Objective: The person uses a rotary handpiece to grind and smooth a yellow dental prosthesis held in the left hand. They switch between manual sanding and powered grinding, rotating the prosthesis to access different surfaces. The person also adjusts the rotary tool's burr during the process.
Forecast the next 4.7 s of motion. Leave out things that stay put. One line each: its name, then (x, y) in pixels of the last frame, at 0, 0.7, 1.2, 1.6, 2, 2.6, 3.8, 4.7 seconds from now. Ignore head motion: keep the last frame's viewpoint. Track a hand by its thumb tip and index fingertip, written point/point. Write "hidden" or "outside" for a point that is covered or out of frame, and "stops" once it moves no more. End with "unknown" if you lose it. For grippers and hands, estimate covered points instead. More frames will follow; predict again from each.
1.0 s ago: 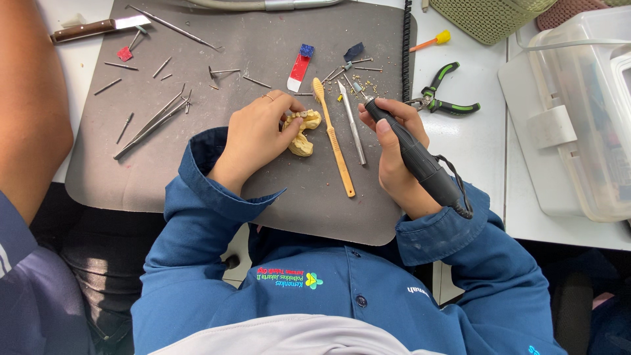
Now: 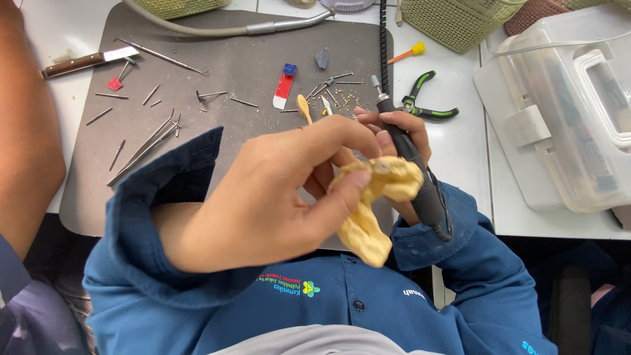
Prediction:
yellow dental model: (377, 200) (407, 209) (408, 212) (404, 223) (398, 228) (375, 205) (393, 225) (384, 197)
black rotary handpiece: (409, 158) (391, 141) (395, 148) (402, 158) (404, 166) (413, 214) (425, 234) (426, 221)
left hand: (360, 179)/(366, 152) (404, 181)/(398, 160) (404, 184)/(401, 157) (398, 190)/(401, 149) (394, 199)/(397, 158) (362, 223)/(364, 183) (375, 245)/(379, 220) (374, 209)/(385, 169)
right hand: (359, 162)/(385, 117) (363, 173)/(388, 124) (364, 178)/(389, 127) (364, 178)/(387, 127) (362, 178)/(383, 126) (385, 244)/(387, 184) (406, 255)/(411, 199) (403, 215)/(408, 172)

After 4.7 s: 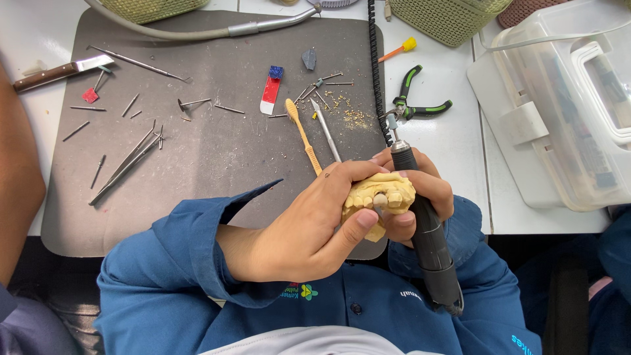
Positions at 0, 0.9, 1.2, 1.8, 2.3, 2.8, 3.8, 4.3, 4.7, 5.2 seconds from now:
yellow dental model: (380, 199) (382, 242) (380, 240) (377, 243) (358, 185) (281, 128) (260, 139) stops
black rotary handpiece: (423, 222) (424, 236) (420, 239) (421, 242) (410, 212) (382, 149) (354, 149) (361, 143) stops
small dark blue sandpaper piece: (309, 59) (309, 59) (309, 59) (309, 59) (309, 59) (309, 59) (309, 59) (309, 59) (309, 59) (314, 45)
left hand: (369, 213)/(380, 171) (385, 264)/(394, 246) (388, 244)/(392, 256) (380, 245)/(391, 265) (347, 195)/(346, 163) (294, 123)/(289, 99) (246, 84)/(250, 68) (351, 286)/(353, 285) (370, 293)/(338, 291) (310, 97)/(307, 92)
right hand: (400, 217)/(404, 171) (393, 243)/(404, 234) (394, 246)/(399, 239) (385, 251)/(404, 245) (371, 195)/(383, 166) (355, 113)/(353, 98) (365, 124)/(335, 102) (427, 194)/(402, 152) (447, 218)/(398, 199) (314, 58)/(315, 35)

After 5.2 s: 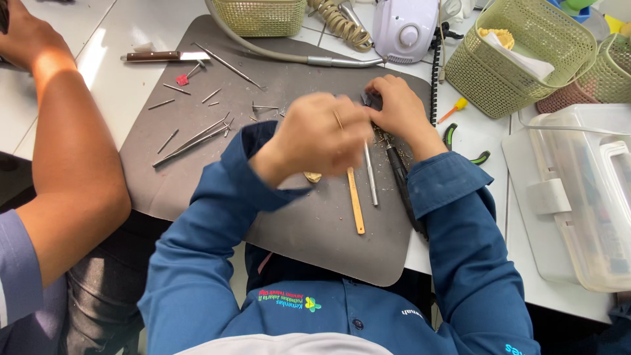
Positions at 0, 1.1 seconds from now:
small dark blue sandpaper piece: (370, 99) (340, 107)
left hand: (364, 142)/(363, 138) (334, 102)/(333, 94)
right hand: (364, 108)/(370, 90) (350, 116)/(341, 108)

